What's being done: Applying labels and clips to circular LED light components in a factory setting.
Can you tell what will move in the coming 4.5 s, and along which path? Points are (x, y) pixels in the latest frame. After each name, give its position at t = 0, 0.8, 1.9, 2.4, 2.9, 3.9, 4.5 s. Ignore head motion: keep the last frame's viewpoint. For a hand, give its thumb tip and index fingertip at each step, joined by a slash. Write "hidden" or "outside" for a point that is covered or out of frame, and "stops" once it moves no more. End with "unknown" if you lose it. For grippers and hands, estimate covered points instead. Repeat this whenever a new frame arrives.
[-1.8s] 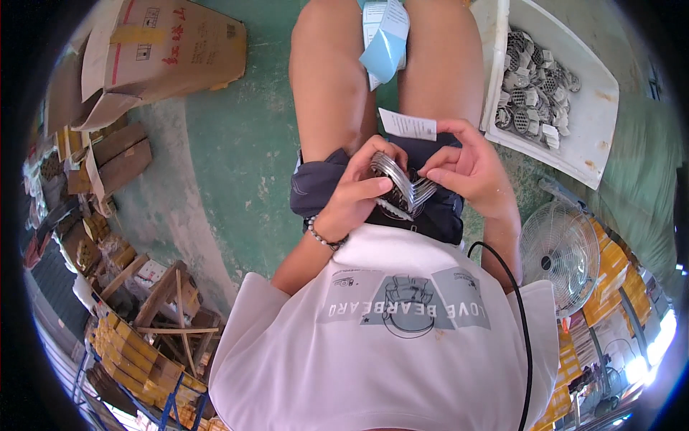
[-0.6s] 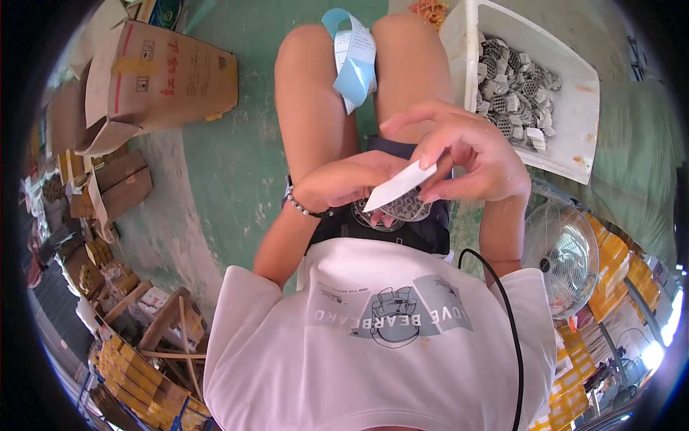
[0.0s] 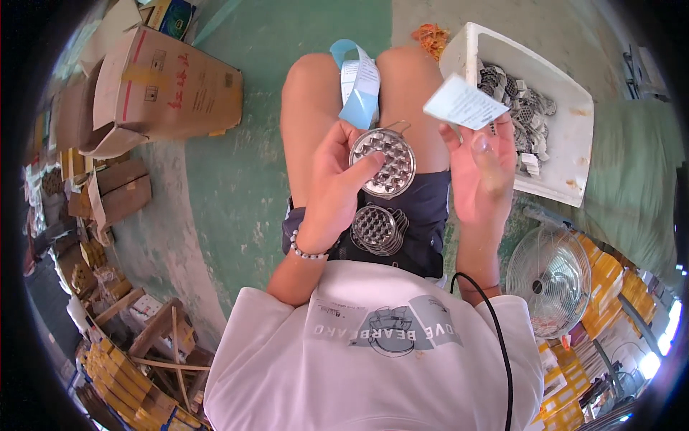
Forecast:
round metal LED reflector with wire clip: (382, 163) (396, 167) (397, 171) (395, 174) (402, 192) (406, 189) (408, 196)
white printed adhesive label: (465, 105) (421, 131) (418, 137) (416, 134) (428, 161) (422, 155) (430, 168)
left hand: (379, 155)/(360, 146) (407, 148)/(396, 123) (405, 142)/(398, 131) (398, 141)/(398, 137) (401, 163)/(412, 152) (414, 171)/(412, 146) (399, 168)/(411, 154)
right hand: (479, 135)/(487, 103) (421, 142)/(443, 124) (411, 149)/(441, 132) (412, 149)/(439, 131) (444, 159)/(450, 140) (430, 163)/(452, 149) (435, 169)/(452, 156)

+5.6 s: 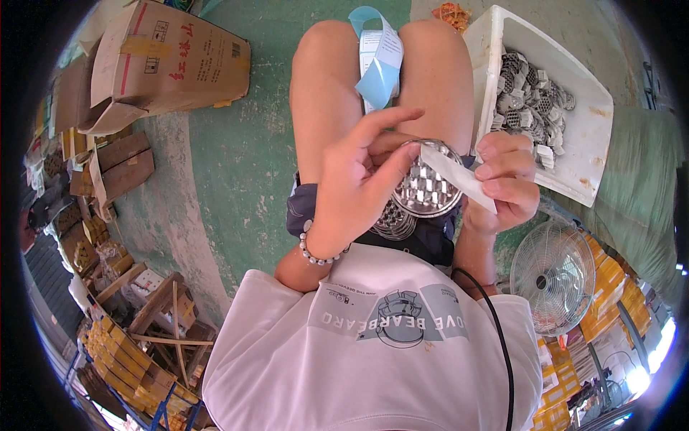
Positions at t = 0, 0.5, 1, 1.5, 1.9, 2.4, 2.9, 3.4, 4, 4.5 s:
round metal LED reflector with wire clip: (426, 179) (417, 183) (419, 188) (420, 191) (421, 201) (429, 211) (429, 187) (422, 186) (423, 193) (420, 201)
left hand: (413, 151)/(417, 115) (415, 167)/(425, 138) (417, 167)/(426, 142) (410, 164)/(425, 154) (425, 178)/(437, 165) (424, 177)/(435, 166) (422, 167)/(422, 133) (416, 167)/(418, 140) (415, 173)/(419, 147) (410, 180)/(420, 163)
right hand: (467, 182)/(484, 182) (464, 176)/(486, 169) (465, 185)/(488, 173) (475, 181)/(491, 166) (474, 167)/(477, 148) (465, 166)/(459, 147) (462, 199)/(494, 185) (454, 183)/(481, 162) (452, 189)/(485, 168) (463, 187)/(486, 168)

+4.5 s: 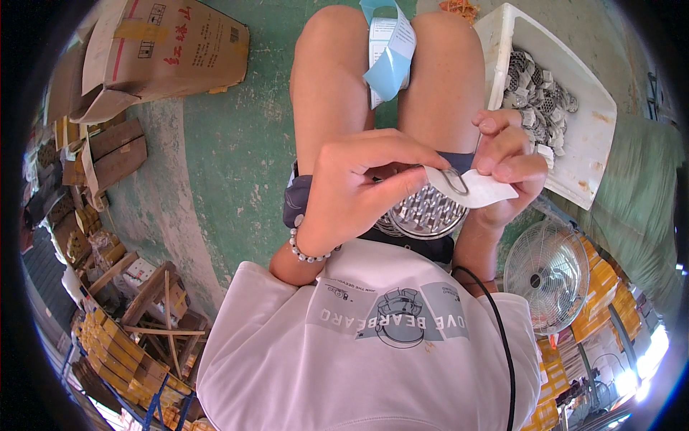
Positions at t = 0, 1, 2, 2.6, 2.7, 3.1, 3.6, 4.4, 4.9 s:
round metal LED reflector with wire clip: (427, 201) (421, 217) (418, 188) (432, 184) (431, 187) (405, 197) (410, 193) (417, 173) (429, 147)
white printed adhesive label: (470, 189) (453, 179) (443, 156) (428, 121) (430, 125) (400, 132) (405, 132) (422, 119) (448, 126)
left hand: (418, 179)/(430, 162) (427, 183)/(425, 173) (420, 148)/(418, 133) (424, 139)/(422, 142) (424, 144)/(420, 148) (397, 148)/(390, 147) (398, 146)/(390, 147) (408, 149)/(405, 123) (419, 128)/(419, 107)
right hand: (474, 190)/(499, 171) (447, 164)/(431, 157) (428, 158)/(436, 139) (458, 121)/(441, 108) (444, 131)/(435, 110) (406, 153)/(410, 129) (418, 150)/(420, 132) (423, 134)/(428, 117) (458, 141)/(487, 133)

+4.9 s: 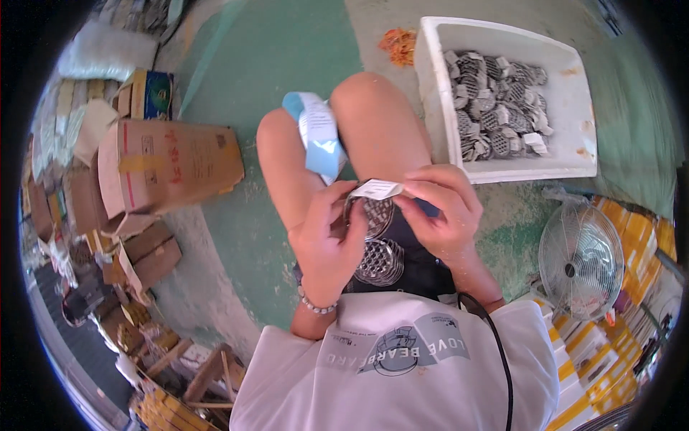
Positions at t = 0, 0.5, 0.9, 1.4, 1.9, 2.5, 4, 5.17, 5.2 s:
round metal LED reflector with wire clip: (370, 213) (357, 217) (360, 229) (361, 226) (359, 196) (363, 194) (380, 205) stops
white printed adhesive label: (377, 191) (379, 195) (383, 206) (378, 202) (386, 184) (390, 191) (406, 199) (408, 205) (409, 205)
left hand: (358, 201)/(349, 185) (352, 208)/(348, 192) (354, 212)/(349, 198) (354, 212)/(344, 204) (385, 207)/(377, 190) (382, 207)/(379, 198) (395, 214)/(392, 207) stops
right hand: (394, 198)/(406, 184) (390, 207)/(402, 197) (394, 212)/(396, 213) (397, 208)/(395, 206) (407, 203)/(401, 199) (411, 210)/(403, 201) (415, 200)/(422, 190) (419, 197)/(428, 184) (418, 197)/(423, 183)

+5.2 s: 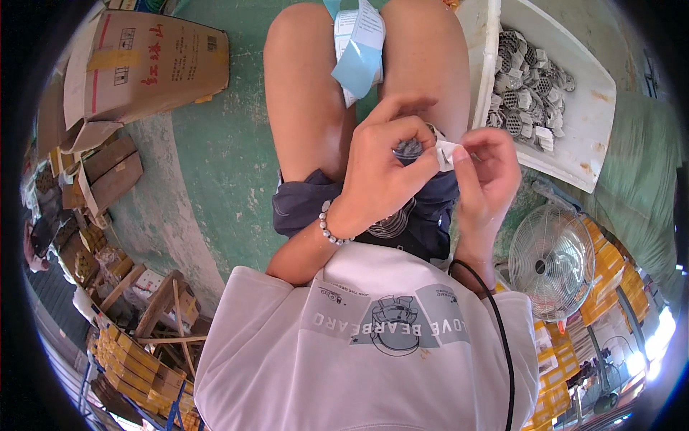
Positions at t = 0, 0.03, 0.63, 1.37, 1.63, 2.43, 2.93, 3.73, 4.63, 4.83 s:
round metal LED reflector with wire clip: (412, 147) (412, 147) (419, 157) (427, 148) (427, 148) (437, 141) (440, 127) (408, 174) (419, 204) (422, 207)
white printed adhesive label: (447, 154) (447, 154) (445, 170) (448, 173) (449, 172) (449, 168) (455, 162) (492, 146) (513, 200) (499, 206)
left hand: (430, 156)/(428, 149) (430, 156)/(428, 149) (433, 167)/(430, 160) (434, 170)/(430, 161) (433, 168)/(429, 162) (429, 166)/(427, 163) (423, 154)/(422, 163) (421, 153)/(428, 146) (449, 159)/(448, 191) (455, 162)/(446, 187)
right hand: (461, 149)/(474, 139) (459, 149)/(469, 136) (451, 160)/(454, 156) (458, 159)/(457, 165) (460, 160)/(459, 164) (465, 161)/(467, 162) (483, 162)/(477, 161) (522, 154)/(522, 146) (516, 171)/(456, 113) (496, 173)/(440, 115)

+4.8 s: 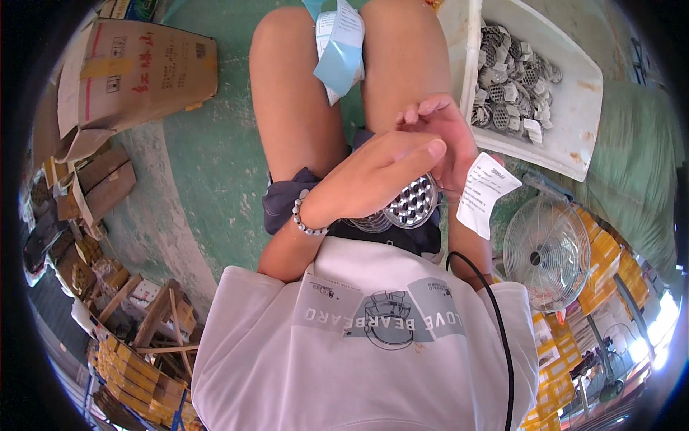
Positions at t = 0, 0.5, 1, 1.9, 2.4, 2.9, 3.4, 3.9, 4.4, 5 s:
round metal LED reflector with wire clip: (408, 198) (405, 191) (391, 199) (387, 208) (385, 185) (386, 142) (383, 152) (379, 153) stops
white printed adhesive label: (486, 194) (462, 193) (465, 198) (451, 211) (442, 142) (486, 147) (428, 133) (421, 134) (420, 160) (415, 141)
left hand: (438, 152)/(431, 178) (445, 185)/(438, 159) (430, 180)/(424, 167) (426, 203)/(428, 203) (414, 149)/(420, 149) (389, 125)/(394, 98) (393, 122)/(397, 115) (400, 128)/(394, 119) (399, 127)/(394, 124) (399, 135)/(394, 128)
right hand: (479, 160)/(422, 108) (475, 165)/(399, 118) (475, 164)/(393, 113) (460, 188)/(379, 95) (486, 203)/(461, 138) (498, 181)/(507, 160) (431, 161)/(451, 154) (429, 162)/(447, 155) (424, 182)/(445, 177) (428, 168)/(445, 163)

